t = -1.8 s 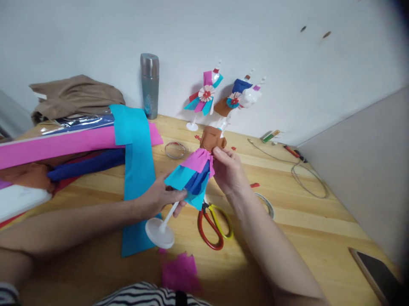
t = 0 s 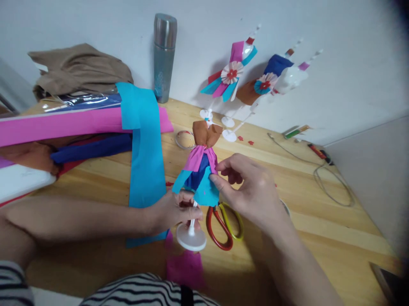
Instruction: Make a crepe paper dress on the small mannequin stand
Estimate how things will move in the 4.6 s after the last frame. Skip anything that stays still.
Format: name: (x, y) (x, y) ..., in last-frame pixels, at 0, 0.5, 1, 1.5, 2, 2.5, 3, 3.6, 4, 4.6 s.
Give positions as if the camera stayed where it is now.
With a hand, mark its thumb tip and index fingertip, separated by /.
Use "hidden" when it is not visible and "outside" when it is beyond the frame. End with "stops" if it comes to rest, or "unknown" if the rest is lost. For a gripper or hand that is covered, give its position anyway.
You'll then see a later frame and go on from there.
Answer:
small mannequin stand with brown, pink and turquoise crepe paper dress: (201, 168) (207, 165) (204, 165) (198, 164) (196, 168) (197, 172) (197, 183) stops
left hand: (209, 214)/(198, 220) (202, 209)/(191, 208) (200, 206)/(187, 206) (198, 203)/(191, 208) (195, 200)/(188, 203) (198, 207)/(189, 210) (176, 226)/(158, 222) (204, 180)/(190, 179) (201, 181)/(190, 181) (201, 183)/(189, 181)
right hand: (213, 174)/(218, 176) (236, 151)/(232, 170) (212, 173)/(221, 172) (212, 167)/(209, 173) (210, 170)/(211, 172) (204, 174)/(208, 175) (204, 176)/(208, 183) (203, 179)/(207, 181) (203, 174)/(209, 178) (203, 172)/(208, 176)

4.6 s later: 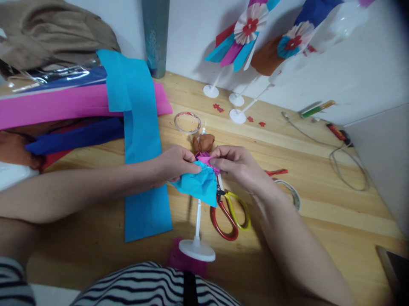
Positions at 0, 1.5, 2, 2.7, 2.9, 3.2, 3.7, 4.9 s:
small mannequin stand with brown, pink and turquoise crepe paper dress: (201, 176) (200, 174) (200, 175) (200, 175) (201, 175) (199, 174) (197, 172) (197, 166)

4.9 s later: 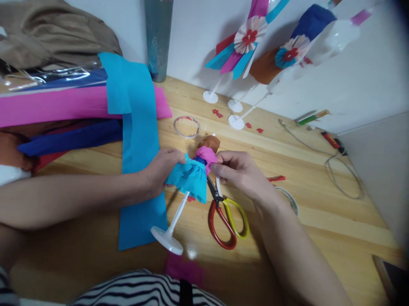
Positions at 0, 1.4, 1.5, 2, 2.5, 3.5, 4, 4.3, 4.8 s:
right hand: (208, 166)/(218, 175) (204, 166)/(214, 174) (203, 168)/(213, 176) (203, 165)/(210, 175) (197, 164)/(207, 173) (204, 156)/(210, 167) (205, 161)/(213, 170) (204, 160)/(215, 169) (205, 158)/(216, 167)

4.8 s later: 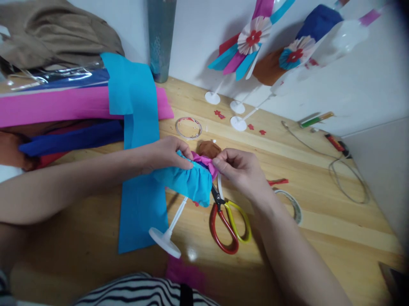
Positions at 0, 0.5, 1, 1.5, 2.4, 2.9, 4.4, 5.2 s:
small mannequin stand with brown, pink and turquoise crepe paper dress: (197, 174) (197, 174) (198, 174) (197, 173) (197, 172) (197, 173) (204, 178) (224, 193)
left hand: (194, 168)/(191, 165) (193, 165)/(200, 165) (188, 165)/(193, 167) (190, 163)/(193, 164) (192, 162)/(200, 156) (190, 162)/(192, 162) (195, 170)/(202, 159) (228, 192)/(226, 155)
right hand: (207, 160)/(218, 170) (208, 159)/(215, 169) (209, 156)/(216, 168) (207, 158)/(213, 169) (207, 159)/(211, 170) (213, 181)/(211, 186) (207, 131)/(217, 150) (263, 119)/(252, 136)

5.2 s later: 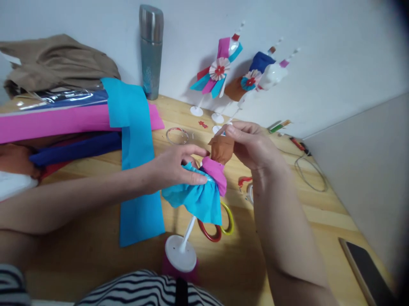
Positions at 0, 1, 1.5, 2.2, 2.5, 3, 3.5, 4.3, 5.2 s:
small mannequin stand with brown, pink and turquoise crepe paper dress: (206, 183) (207, 191) (205, 192) (208, 189) (209, 188) (205, 185) (205, 189) (202, 190) (203, 201)
left hand: (207, 181)/(207, 156) (205, 186)/(213, 164) (203, 181)/(199, 179) (193, 187)/(190, 193) (198, 184)/(193, 195) (195, 175)/(190, 180) (200, 184)/(192, 183) (204, 187)/(187, 176) (203, 199)/(203, 189)
right hand: (222, 128)/(221, 139) (229, 132)/(222, 142) (234, 132)/(223, 142) (256, 131)/(240, 140) (271, 135)/(249, 137) (269, 137)/(248, 137) (273, 141)/(250, 140) (269, 144)/(250, 143) (259, 144)/(240, 147)

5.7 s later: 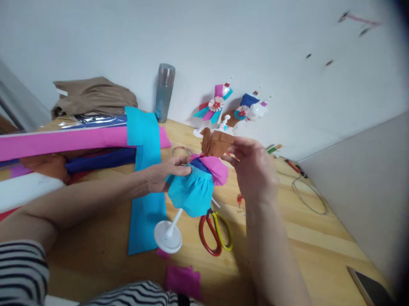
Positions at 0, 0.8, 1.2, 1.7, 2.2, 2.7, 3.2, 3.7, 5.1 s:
small mannequin stand with brown, pink and turquoise crepe paper dress: (199, 174) (195, 162) (198, 163) (197, 163) (190, 160) (190, 167) (191, 164) (192, 166) (194, 170)
left hand: (194, 172)/(199, 163) (193, 159)/(187, 156) (198, 163)/(182, 161) (197, 161)/(179, 162) (189, 153)/(194, 150) (189, 161)/(190, 154) (193, 158)/(188, 152) (194, 159)/(186, 154) (200, 170)/(201, 156)
right hand: (257, 149)/(233, 141) (205, 177)/(198, 177) (207, 170)/(206, 171) (199, 170)/(200, 177) (210, 173)/(214, 164) (204, 173)/(202, 178) (201, 175)/(199, 179) (199, 185)/(194, 183) (200, 166)/(203, 146)

